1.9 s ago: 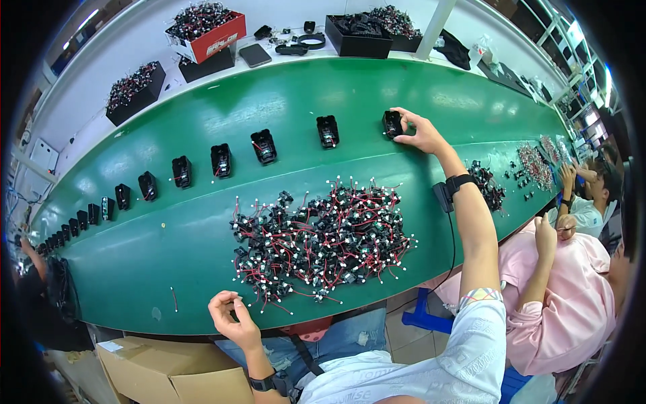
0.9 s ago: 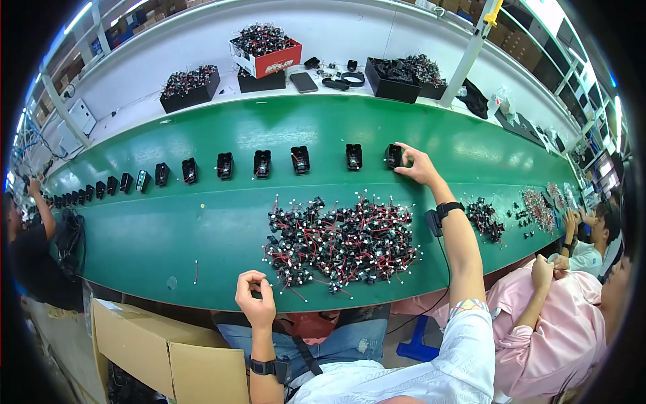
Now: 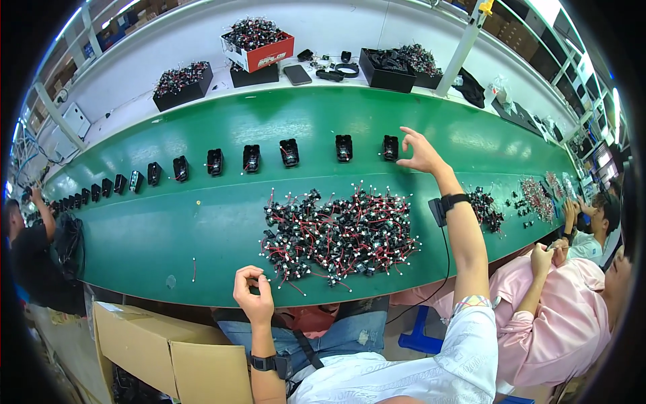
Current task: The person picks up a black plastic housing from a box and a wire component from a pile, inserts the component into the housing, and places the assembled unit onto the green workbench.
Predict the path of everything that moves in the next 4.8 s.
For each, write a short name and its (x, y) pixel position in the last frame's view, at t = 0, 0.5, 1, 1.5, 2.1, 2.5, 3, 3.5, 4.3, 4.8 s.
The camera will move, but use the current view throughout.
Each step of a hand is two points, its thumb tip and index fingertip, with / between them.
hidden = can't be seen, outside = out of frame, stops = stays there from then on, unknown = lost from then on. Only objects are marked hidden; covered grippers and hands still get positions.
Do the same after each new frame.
black plastic housing: hidden hidden hidden hidden outside (299, 344) (277, 321) (276, 320) (264, 327) (292, 317)
black component with red wire: hidden hidden hidden hidden (311, 231) (298, 260) (282, 298) (290, 309) (299, 317) (305, 322)
left hand: (261, 275)/(258, 274) (245, 377)/(236, 372) (180, 393)/(160, 387) (172, 400)/(150, 396) outside/(148, 402) (287, 342)/(299, 319) (270, 312)/(278, 297) (266, 313)/(272, 294) (267, 317)/(261, 302) (270, 306)/(283, 293)
right hand: (400, 162)/(409, 151) (374, 286)/(379, 284) (302, 305)/(308, 302) (305, 306)/(311, 303) (311, 233)/(314, 225) (302, 209)/(309, 206) (286, 293)/(285, 290) (291, 312)/(291, 309) (284, 329)/(285, 324) (312, 324)/(311, 320)

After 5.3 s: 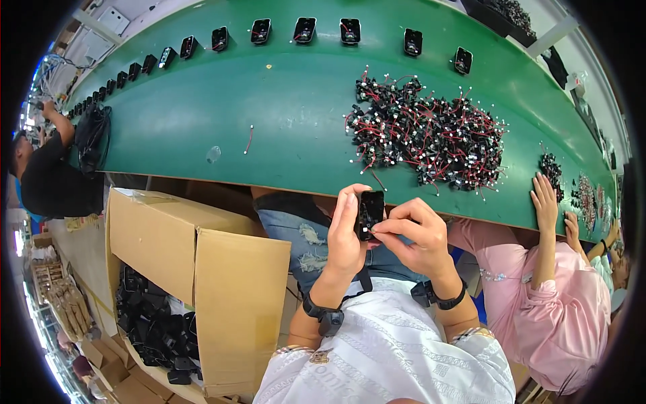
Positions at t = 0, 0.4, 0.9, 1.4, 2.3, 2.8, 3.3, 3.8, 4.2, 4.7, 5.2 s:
black plastic housing: (370, 214) (369, 215) (365, 207) (380, 217) (377, 232) (389, 228) (390, 219) (391, 200) (386, 205) (430, 204) (466, 195)
black component with red wire: (368, 229) (368, 229) (388, 219) (395, 206) hidden hidden hidden hidden hidden hidden hidden
left hand: (351, 195)/(370, 188) (344, 197)/(364, 192) (341, 209)/(340, 184) (384, 251)/(365, 216) (374, 257)/(358, 222) (399, 246)/(399, 209) (397, 242)/(396, 200) (392, 211)/(383, 174) (378, 207)/(371, 182) (408, 211)/(403, 191) (406, 214)/(408, 202)
right hand: (380, 235)/(381, 227) (377, 235)/(377, 226) (390, 221)/(392, 221) (397, 211)/(403, 215) (378, 232)/(375, 208) (393, 232)/(384, 213) (396, 223)/(395, 214) (398, 233)/(408, 214) (395, 231)/(404, 220) (448, 218)/(436, 209) (473, 211)/(475, 208)

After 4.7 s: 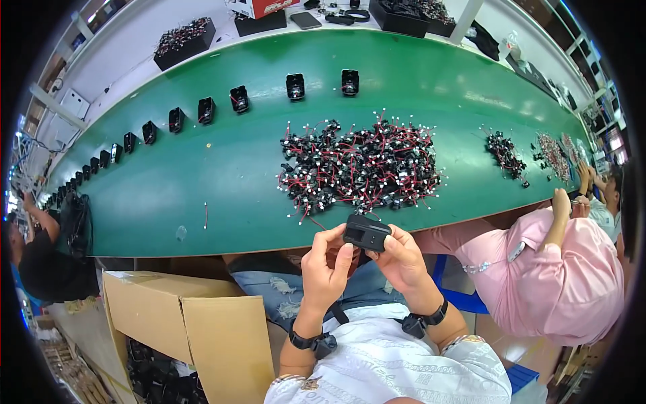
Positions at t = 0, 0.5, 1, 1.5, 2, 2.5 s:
black plastic housing: (366, 232) (398, 213) (405, 80) (391, 84) (392, 77) (392, 77)
left hand: (349, 243)/(343, 226) (352, 246)/(353, 234) (304, 269)/(307, 265) (317, 273)/(318, 270) (194, 370)/(188, 363) (175, 354)/(154, 351)
right hand: (390, 238)/(379, 233) (412, 224)/(416, 220) (410, 94)/(410, 86) (395, 99)/(394, 95) (403, 117)/(404, 109) (351, 129)/(349, 117)

